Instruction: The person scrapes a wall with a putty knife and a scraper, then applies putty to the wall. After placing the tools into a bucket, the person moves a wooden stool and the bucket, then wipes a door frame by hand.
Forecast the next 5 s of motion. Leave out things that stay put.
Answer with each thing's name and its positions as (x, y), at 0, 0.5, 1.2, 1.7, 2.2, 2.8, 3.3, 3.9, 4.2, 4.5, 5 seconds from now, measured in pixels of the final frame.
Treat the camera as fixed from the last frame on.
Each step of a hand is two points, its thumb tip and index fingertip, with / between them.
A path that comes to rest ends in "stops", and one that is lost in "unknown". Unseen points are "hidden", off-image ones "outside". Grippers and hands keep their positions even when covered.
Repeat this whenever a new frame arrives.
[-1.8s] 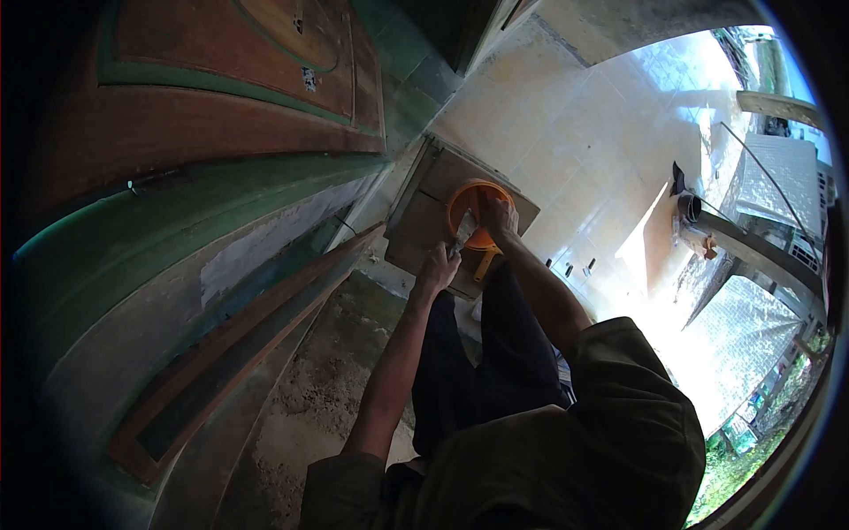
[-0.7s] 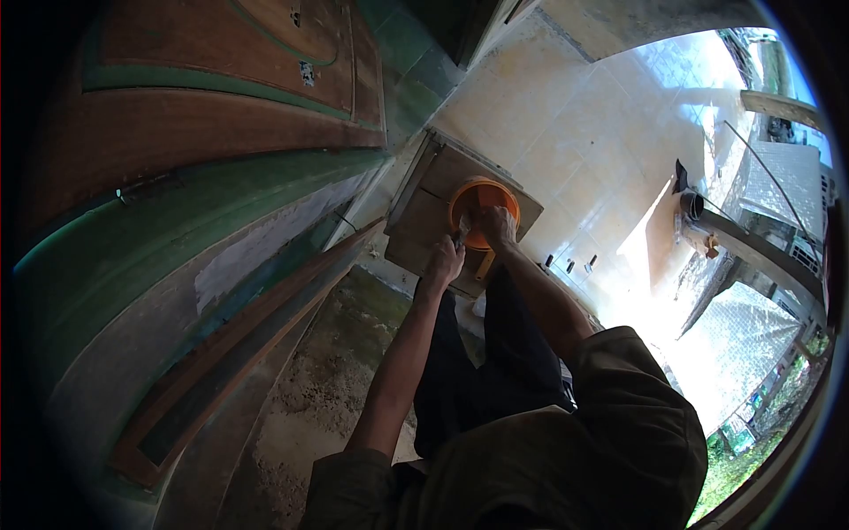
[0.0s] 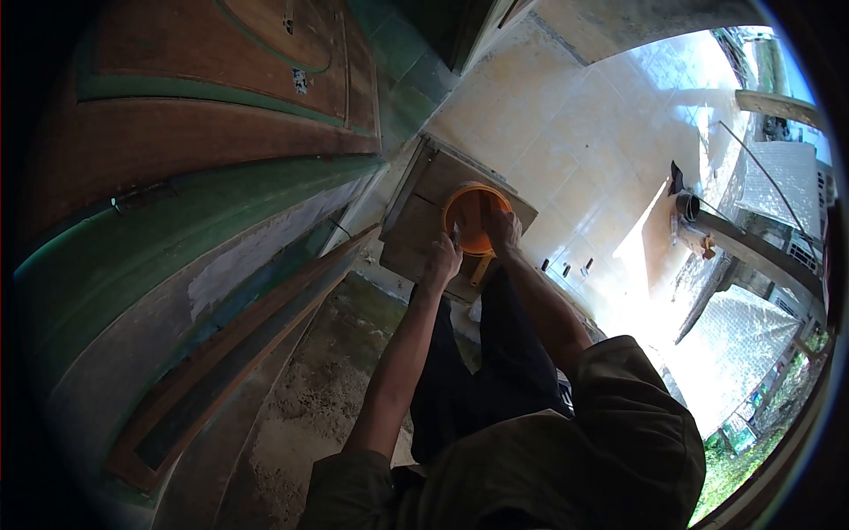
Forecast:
left hand: (461, 246)/(443, 237) (462, 243)/(444, 232) (458, 231)/(448, 213) (458, 231)/(449, 211) (430, 202)/(418, 211) (394, 230)/(389, 230) (388, 230)/(389, 238) stops
right hand: (481, 209)/(485, 219) (492, 214)/(498, 218) (492, 218)/(500, 225) (535, 197)/(535, 215) (528, 202)/(529, 211) (520, 197)/(520, 199) (523, 186)/(527, 185) (523, 172)/(528, 168) (524, 174)/(529, 168) (519, 181)/(524, 173) (520, 201)/(523, 190)

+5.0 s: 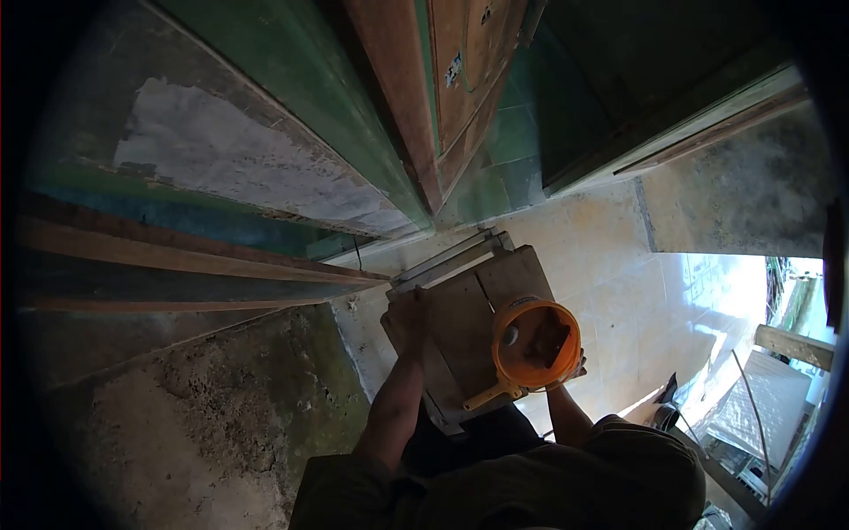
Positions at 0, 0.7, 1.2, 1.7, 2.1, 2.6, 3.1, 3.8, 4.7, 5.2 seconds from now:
orange plastic bucket: (536, 343) (536, 343) (536, 343) (536, 343) (536, 343) (533, 339) (537, 325) (543, 318) (537, 331) (537, 332)
yellow T-shaped scraper: (492, 392) (492, 392) (492, 392) (492, 392) (492, 392) (488, 385) (495, 374) (502, 368) (493, 382) (493, 382)
left hand: (418, 287)/(415, 300) (434, 304)/(426, 293) (427, 342)/(410, 331) (439, 414)/(427, 403) (429, 411)/(426, 392) (420, 403)/(426, 381) (420, 391)/(427, 359) (436, 391)/(440, 370) (428, 396)/(436, 375) (429, 396)/(436, 375)
right hand: (574, 347)/(582, 336) (551, 341)/(560, 329) (551, 359)/(562, 344) (551, 367)/(560, 352) (551, 368)/(561, 352) (558, 362)/(561, 341) (563, 354)/(562, 337) (567, 342)/(568, 325) (571, 355)/(565, 337) (569, 359)/(565, 338)

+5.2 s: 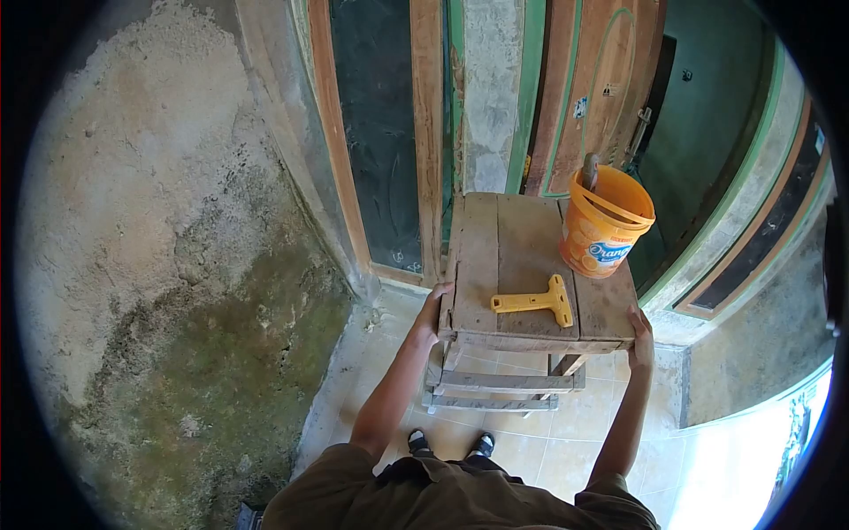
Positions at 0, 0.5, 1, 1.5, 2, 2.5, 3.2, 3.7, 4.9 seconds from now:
orange plastic bucket: (606, 223) (602, 224) (600, 231) (584, 226) (576, 220) (565, 223) (512, 220) (472, 213) (477, 218)
yellow T-shaped scraper: (536, 302) (536, 310) (537, 321) (529, 322) (521, 316) (497, 313) (427, 302) (393, 297) (397, 302)
left hand: (450, 282)/(467, 282) (446, 295)/(463, 295) (444, 312)/(461, 308) (433, 318)/(449, 311) (423, 310)/(441, 303) (403, 301)/(421, 297) (349, 282)/(371, 281) (322, 278)/(343, 277) (359, 489)/(360, 488)
right hand: (633, 309)/(626, 304) (630, 311)/(622, 308) (631, 316)/(620, 315) (624, 306)/(615, 303) (619, 296)/(609, 291) (605, 306)/(597, 294) (555, 313)/(555, 300) (517, 305)/(519, 291) (489, 520)/(492, 523)

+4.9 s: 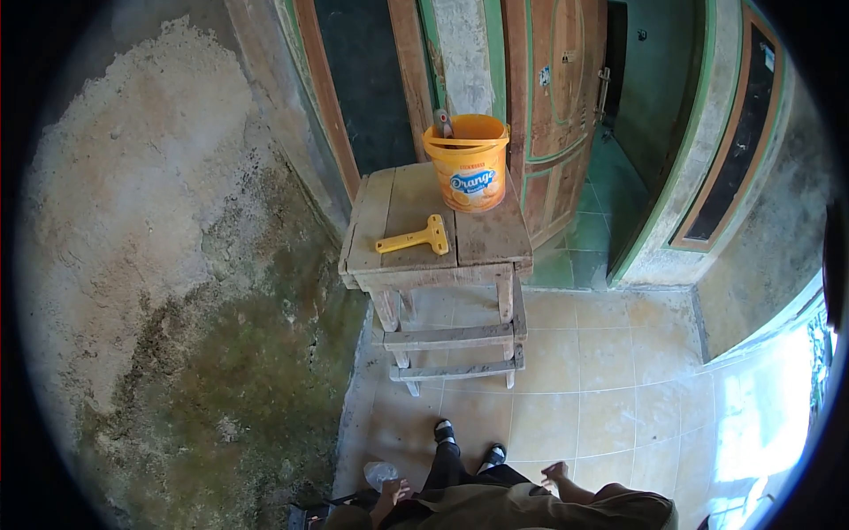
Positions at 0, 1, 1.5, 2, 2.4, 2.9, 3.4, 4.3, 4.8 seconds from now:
left hand: (404, 464)/(405, 464) (366, 210)/(365, 200) (376, 215)/(384, 207) (376, 208)/(382, 202) (382, 179)/(381, 170) (392, 168)/(388, 173) (390, 165)/(387, 171) (390, 169)/(387, 172) (311, 71)/(312, 80)
right hand: (539, 470)/(542, 474) (509, 196)/(530, 218) stops

